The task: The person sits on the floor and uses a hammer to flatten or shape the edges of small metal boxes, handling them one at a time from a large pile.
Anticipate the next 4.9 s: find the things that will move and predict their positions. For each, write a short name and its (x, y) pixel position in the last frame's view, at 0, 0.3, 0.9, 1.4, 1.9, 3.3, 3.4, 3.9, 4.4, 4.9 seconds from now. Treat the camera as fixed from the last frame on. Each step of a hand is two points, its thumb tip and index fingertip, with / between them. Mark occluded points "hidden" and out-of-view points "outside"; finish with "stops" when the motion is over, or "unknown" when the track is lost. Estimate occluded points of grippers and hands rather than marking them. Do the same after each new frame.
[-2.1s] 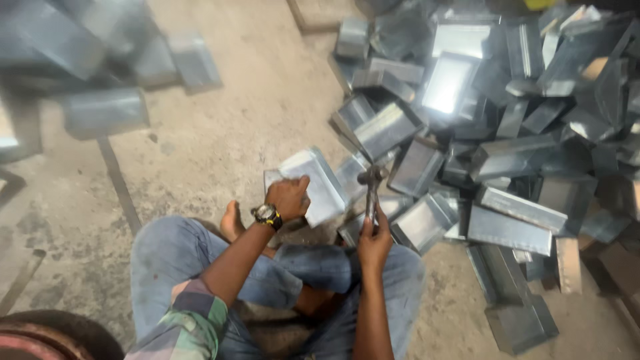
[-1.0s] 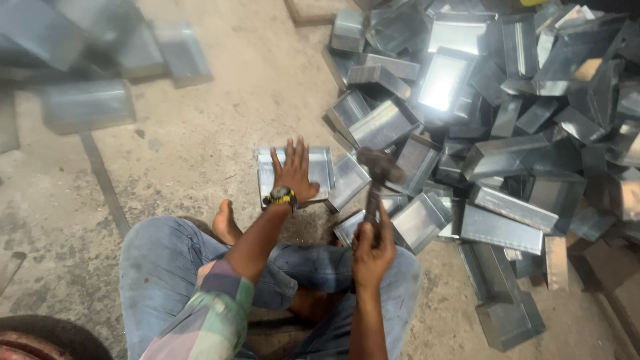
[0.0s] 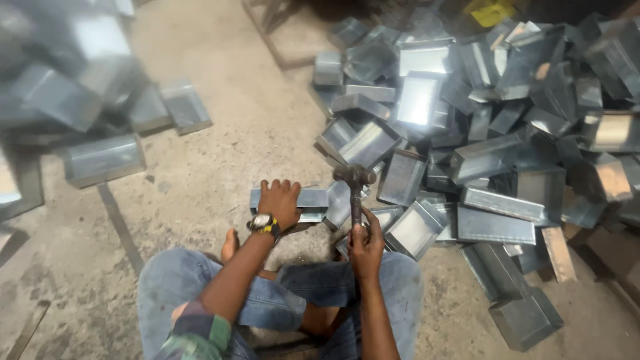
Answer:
ball-peen hammer: (356, 200) (442, 219) (369, 208) (345, 212) (416, 239) (367, 198) (333, 199) (338, 203) (366, 200) (338, 201)
small sheet-metal box: (290, 202) (292, 200) (295, 202) (294, 203) (295, 203) (290, 203) (291, 201) (285, 194) (275, 203) (276, 201)
left hand: (296, 211)/(294, 192) (302, 207)/(297, 189) (303, 206)/(298, 190) (305, 208)/(299, 190) (261, 213)/(252, 194) (282, 192)/(284, 181) (282, 190)/(284, 179) (270, 199)/(270, 172) (277, 205)/(277, 195) (278, 205)/(279, 192)
right hand: (355, 223)/(360, 207) (407, 245)/(416, 214) (364, 231)/(364, 216) (346, 225)/(352, 215) (382, 251)/(390, 229) (361, 232)/(375, 203) (334, 225)/(339, 199) (339, 230)/(344, 207) (364, 230)/(376, 206) (335, 222)/(339, 199)

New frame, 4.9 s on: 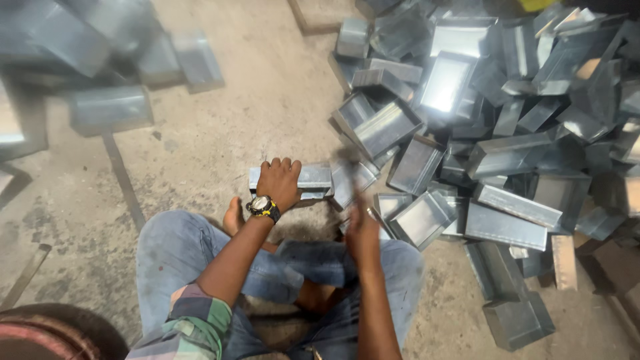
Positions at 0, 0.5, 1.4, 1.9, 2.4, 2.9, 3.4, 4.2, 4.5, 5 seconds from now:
ball-peen hammer: (356, 185) (400, 192) (335, 208) (355, 217) (366, 217) (376, 217) (403, 228) (423, 226) (422, 221) (399, 200)
small sheet-metal box: (291, 181) (289, 182) (297, 183) (296, 211) outside hidden hidden hidden hidden hidden
small sheet-metal box: (353, 181) (353, 181) (353, 181) (353, 181) (353, 181) (353, 181) (369, 183) (370, 208) (333, 194) (318, 179)
left hand: (294, 186)/(294, 172) (293, 186)/(294, 172) (298, 188)/(299, 169) (294, 204)/(281, 204) (16, 32)/(42, 45) (299, 172)/(295, 175) (359, 214)/(357, 210) (361, 224)/(356, 219) (309, 222)/(310, 218) (328, 178)/(308, 150)
right hand: (352, 207)/(357, 183) (384, 221)/(394, 207) (338, 230)/(344, 206) (357, 231)/(360, 219) (366, 230)/(367, 221) (374, 237)/(377, 227) (389, 236)/(400, 229) (408, 235)/(422, 228) (408, 232)/(421, 224) (390, 226)/(406, 209)

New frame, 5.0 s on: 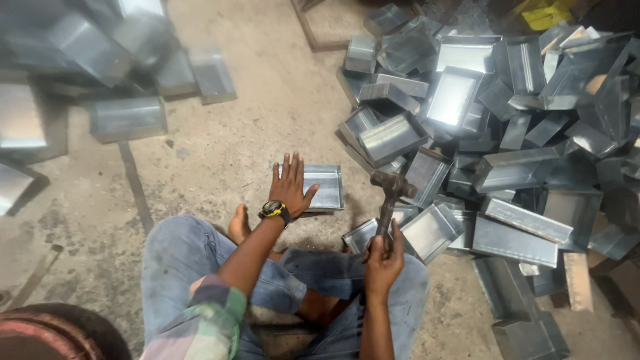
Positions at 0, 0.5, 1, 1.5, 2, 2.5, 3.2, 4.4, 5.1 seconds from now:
ball-peen hammer: (387, 210) (358, 200) (429, 216) (366, 203) (392, 193) (362, 205) (390, 201) (358, 193) (372, 203)
small sheet-metal box: (309, 187) (311, 179) (313, 179) (312, 176) (312, 197) (309, 198) (309, 173) (308, 198) (312, 196)
left hand: (319, 187)/(301, 159) (314, 174)/(299, 150) (311, 177)/(299, 152) (310, 179)/(303, 153) (307, 203)/(300, 170) (302, 178)/(296, 169) (316, 181)/(302, 147) (313, 216)/(307, 176) (303, 181)/(304, 175)
right hand: (377, 236)/(394, 219) (354, 232)/(362, 214) (396, 239)/(427, 222) (361, 231)/(373, 213) (373, 222)/(395, 203) (358, 225)/(371, 212) (374, 231)/(392, 212) (350, 217)/(362, 199) (367, 226)/(375, 217)

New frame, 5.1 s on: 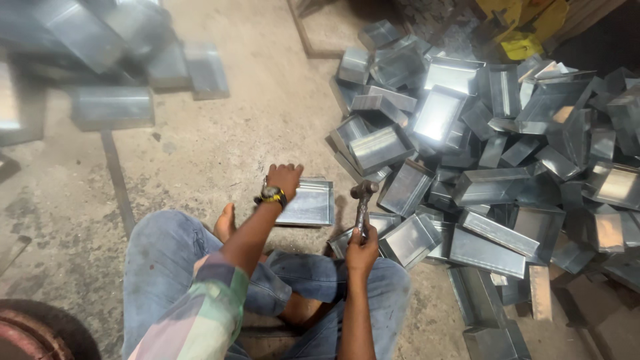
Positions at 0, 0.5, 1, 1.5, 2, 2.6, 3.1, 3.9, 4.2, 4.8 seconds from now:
ball-peen hammer: (362, 210) (401, 213) (357, 210) (348, 214) (376, 221) (358, 218) (370, 238) (317, 216) (337, 212) (355, 212)
small sheet-metal box: (299, 202) (298, 193) (295, 193) (295, 195) (296, 193) (305, 196) (314, 195) (312, 196) (304, 197) (312, 205)
left hand: (295, 186)/(297, 180) (299, 198)/(300, 184) (299, 193)/(297, 183) (296, 193)/(297, 184) (298, 193)/(299, 185) (295, 196)/(294, 174) (286, 200)/(279, 189) (287, 204)/(280, 189) (289, 189)/(287, 176) (305, 188)/(310, 180)
right hand: (356, 231)/(364, 223) (386, 230)/(397, 217) (352, 227)/(359, 226) (346, 234)/(351, 223) (369, 246)/(363, 229) (353, 239)/(353, 230) (341, 255)/(352, 231) (308, 239)/(321, 217) (330, 242)/(347, 218) (349, 238)/(361, 214)

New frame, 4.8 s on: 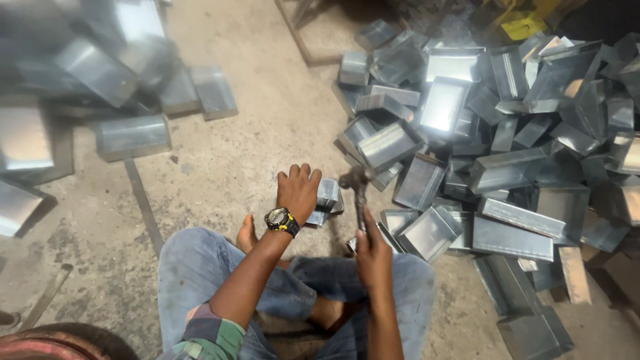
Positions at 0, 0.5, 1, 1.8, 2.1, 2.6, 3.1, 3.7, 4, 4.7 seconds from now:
ball-peen hammer: (360, 203) (387, 202) (370, 194) (380, 211) (376, 190) (328, 183) (379, 193) (361, 200) (363, 201) (344, 208)
small sheet-metal box: (318, 200) (311, 188) (301, 191) (300, 191) (328, 185) (324, 180) (294, 188) (300, 183) (299, 184) (306, 192)
left hand: (309, 185)/(313, 176) (295, 189)/(298, 182) (300, 189)/(300, 183) (307, 195)/(303, 179) (308, 198)/(304, 185) (310, 197)/(305, 184) (300, 183)/(302, 175) (299, 184)/(301, 176) (298, 182)/(301, 175) (280, 202)/(273, 186)
right hand: (356, 230)/(366, 205) (381, 230)/(393, 208) (359, 219)/(371, 197) (373, 240)/(387, 217) (372, 233)/(387, 201) (328, 216)/(334, 189) (374, 226)/(386, 204) (355, 226)/(365, 207) (355, 226)/(363, 208) (338, 234)/(348, 213)

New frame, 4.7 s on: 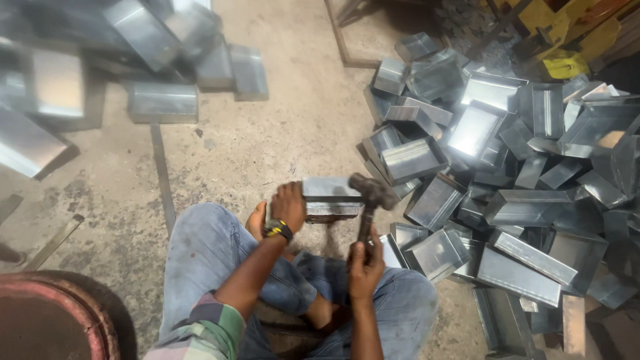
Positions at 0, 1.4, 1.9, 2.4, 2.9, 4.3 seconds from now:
ball-peen hammer: (367, 217) (413, 233) (370, 257) (367, 252) (358, 246) (402, 217)
small sheet-metal box: (330, 194) outside outside hidden hidden hidden
small sheet-metal box: (413, 160) (413, 160) (413, 160) (413, 160) (413, 160) (329, 182)
left hand: (301, 199)/(296, 182) (209, 39)/(200, 38) (302, 192)/(292, 185) (300, 187)/(293, 182) (390, 183)/(388, 166) (327, 185)/(322, 156)
right hand: (358, 242)/(370, 223) (398, 244)/(413, 239) (365, 256)/(374, 251) (357, 249)/(370, 244) (346, 254)/(362, 249) (388, 248)/(402, 231)

